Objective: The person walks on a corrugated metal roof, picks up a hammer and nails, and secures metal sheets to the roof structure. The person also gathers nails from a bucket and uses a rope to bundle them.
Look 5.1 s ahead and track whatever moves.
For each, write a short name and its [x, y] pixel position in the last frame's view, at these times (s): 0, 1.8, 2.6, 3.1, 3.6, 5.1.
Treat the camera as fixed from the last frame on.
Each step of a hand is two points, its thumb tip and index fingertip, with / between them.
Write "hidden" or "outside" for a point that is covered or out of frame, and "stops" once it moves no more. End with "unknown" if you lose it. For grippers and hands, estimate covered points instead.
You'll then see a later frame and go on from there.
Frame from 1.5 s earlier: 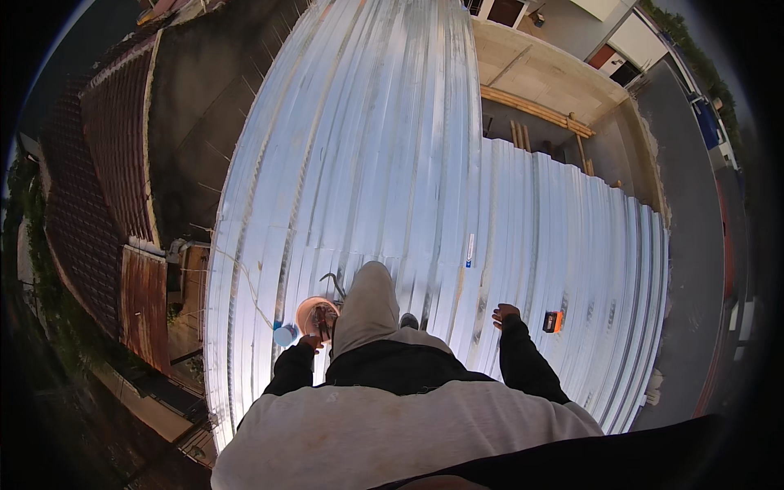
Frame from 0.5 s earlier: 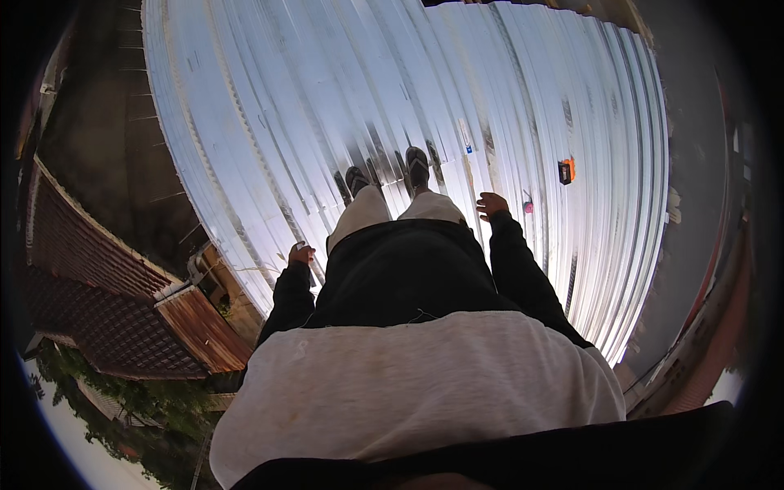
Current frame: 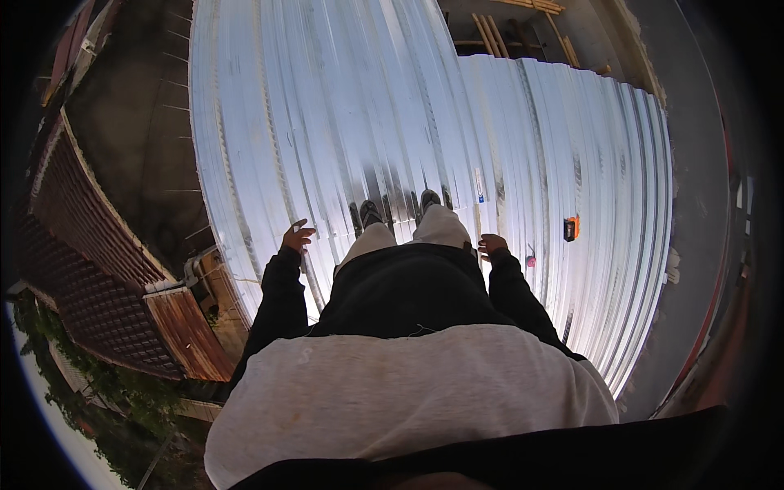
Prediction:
long metal channel offcut: [299, 233] [258, 35] outside outside outside hidden
left hand: [308, 231]/[305, 221] [264, 28]/[268, 35] [229, 6]/[232, 11] outside outside unknown
right hand: [480, 236]/[477, 235] [419, 26]/[415, 30] outside outside outside unknown

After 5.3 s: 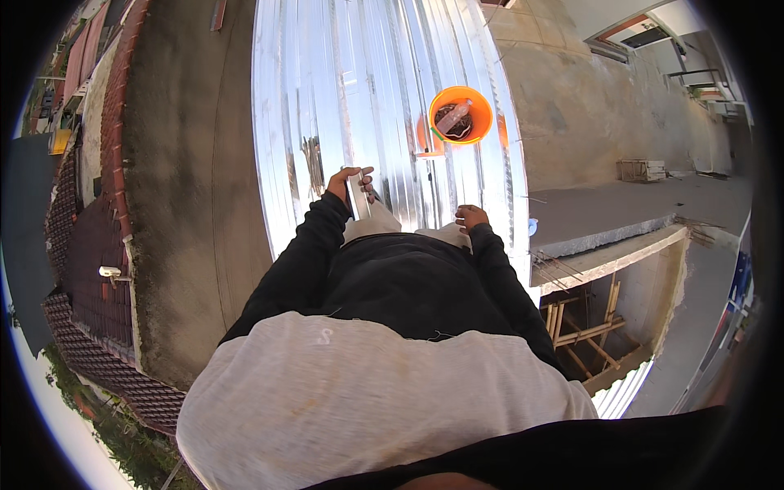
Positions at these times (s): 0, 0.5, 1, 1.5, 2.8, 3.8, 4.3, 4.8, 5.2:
long metal channel offcut: [356, 196] [337, 185] [312, 219] hidden [298, 140] [351, 115] [444, 148] [431, 140] [428, 162]
short metal channel offcut: [429, 154] [429, 154] [429, 154] [430, 165] [370, 78] [419, 107] [470, 130] stops
left hand: [356, 170]/[373, 169] [338, 162]/[345, 159] [313, 195]/[321, 197] [294, 132]/[295, 135] [282, 115]/[277, 115] [349, 93]/[372, 96] [451, 138]/[456, 143] [447, 135]/[442, 134] [450, 134]/[438, 138]
right hand: [460, 209]/[458, 208] [456, 175]/[453, 175] [456, 164]/[454, 166] [435, 166]/[438, 175] [347, 90]/[354, 86] [420, 109]/[429, 109] [463, 133]/[474, 136] [457, 162]/[458, 163] [450, 157]/[452, 160]

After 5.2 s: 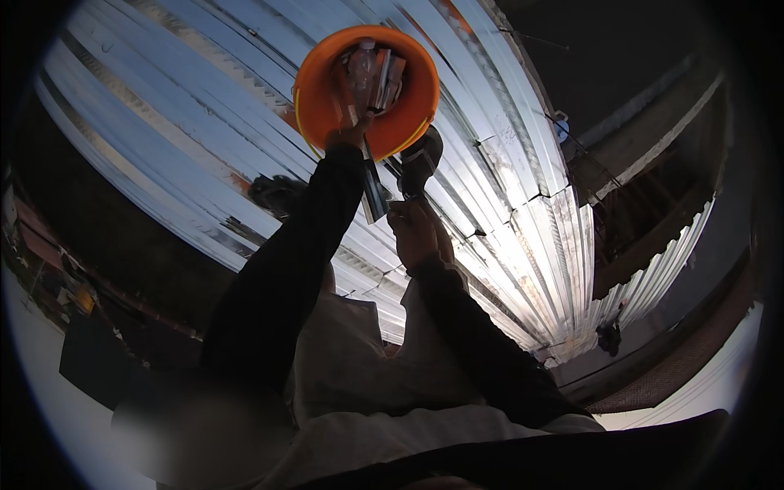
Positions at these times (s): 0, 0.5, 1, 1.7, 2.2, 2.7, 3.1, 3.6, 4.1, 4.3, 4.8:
long metal channel offcut: [368, 165] [373, 141] [379, 137] [366, 155] stops
bundle of short metal rods: [244, 233] [244, 233] [244, 233] [244, 233] [255, 236] [256, 236] [254, 236] [260, 250] [223, 329] [155, 402] hidden
left hand: [368, 118]/[355, 129] [337, 129]/[327, 124] [300, 219]/[293, 215] [262, 231]/[257, 242] [275, 232]/[272, 232] [274, 232]/[275, 230] [270, 231]/[270, 235] [277, 251]/[277, 249] [266, 331]/[262, 325] [212, 381]/[200, 366] unknown
right hand: [386, 220]/[393, 209] [420, 210]/[425, 203] [403, 201]/[405, 201] [322, 268]/[319, 254] [325, 257]/[324, 243] [318, 254]/[320, 240] [319, 253]/[323, 240] [321, 251]/[322, 238] [285, 328]/[280, 310] [224, 418]/[210, 389] outside

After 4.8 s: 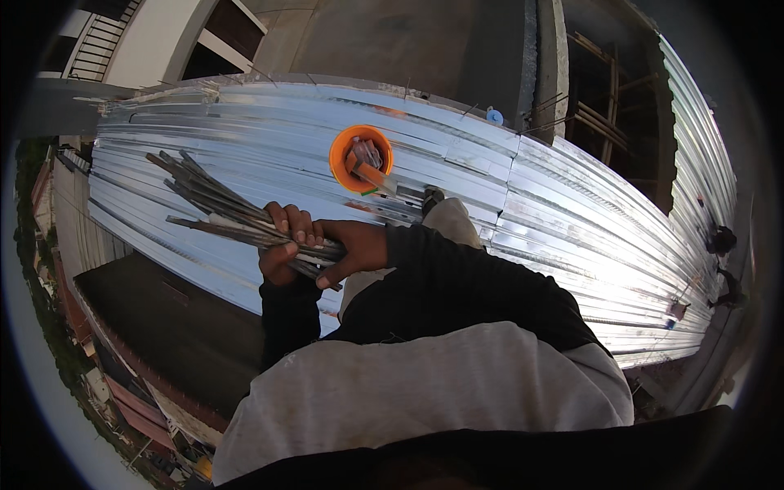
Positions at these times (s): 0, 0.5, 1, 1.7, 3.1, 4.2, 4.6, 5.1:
bundle of short metal rods: [245, 218] [365, 163] [357, 134] [458, 186] [625, 242] [680, 256] [683, 252] [668, 248]
left hand: [294, 246]/[281, 227] [386, 183]/[370, 154] [399, 174]/[395, 145] [455, 249]/[488, 214] [637, 261]/[642, 257] [671, 254]/[670, 250] [671, 251]/[669, 248] [656, 240]/[654, 242]
right hand: [324, 284]/[314, 249] [399, 249]/[394, 238] [397, 232]/[395, 206] [426, 270]/[430, 247] [572, 259]/[560, 254] [653, 275]/[648, 270] [660, 275]/[655, 269] [648, 275]/[644, 268]

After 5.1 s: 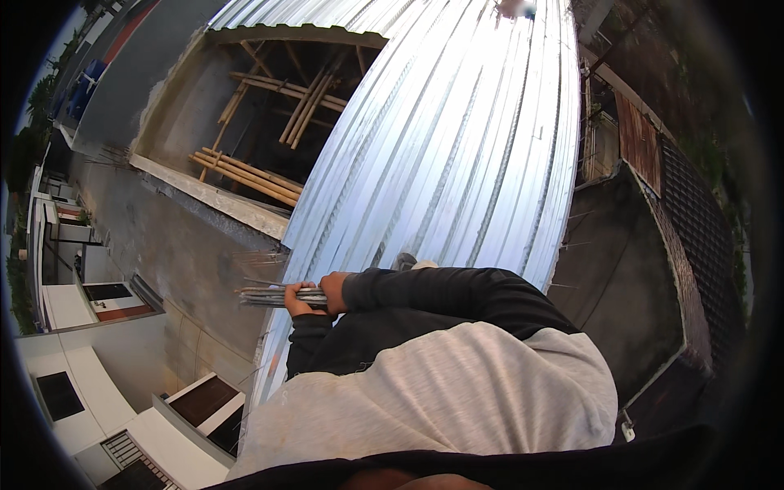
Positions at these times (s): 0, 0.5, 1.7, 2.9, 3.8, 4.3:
bundle of short metal rods: [285, 295] [284, 289] [338, 311] hidden hidden hidden
left hand: [296, 281]/[299, 285] [288, 287]/[298, 283] [346, 321]/[339, 312] unknown
right hand: [331, 314]/[333, 298] [334, 314]/[331, 303] [353, 316]/[352, 306] [394, 269]/[395, 257] [436, 257]/[441, 258] [504, 252]/[501, 256]

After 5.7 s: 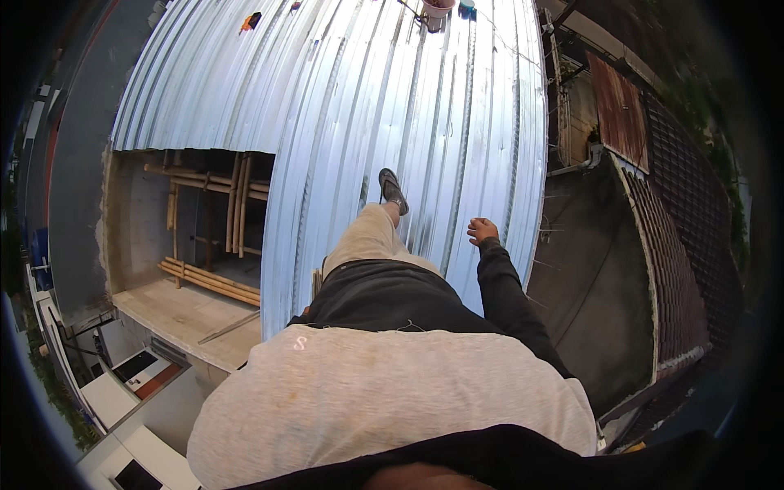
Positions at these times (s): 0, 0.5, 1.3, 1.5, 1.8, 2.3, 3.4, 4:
bundle of short metal rods: [316, 284] [317, 151] [318, 9] outside outside outside outside outside
left hand: [319, 305]/[318, 307] [324, 152]/[320, 158] [319, 43]/[319, 48] [320, 16]/[319, 21] outside outside outside outside
right hand: [471, 221]/[471, 222] [495, 136]/[494, 141] outside outside outside outside outside outside

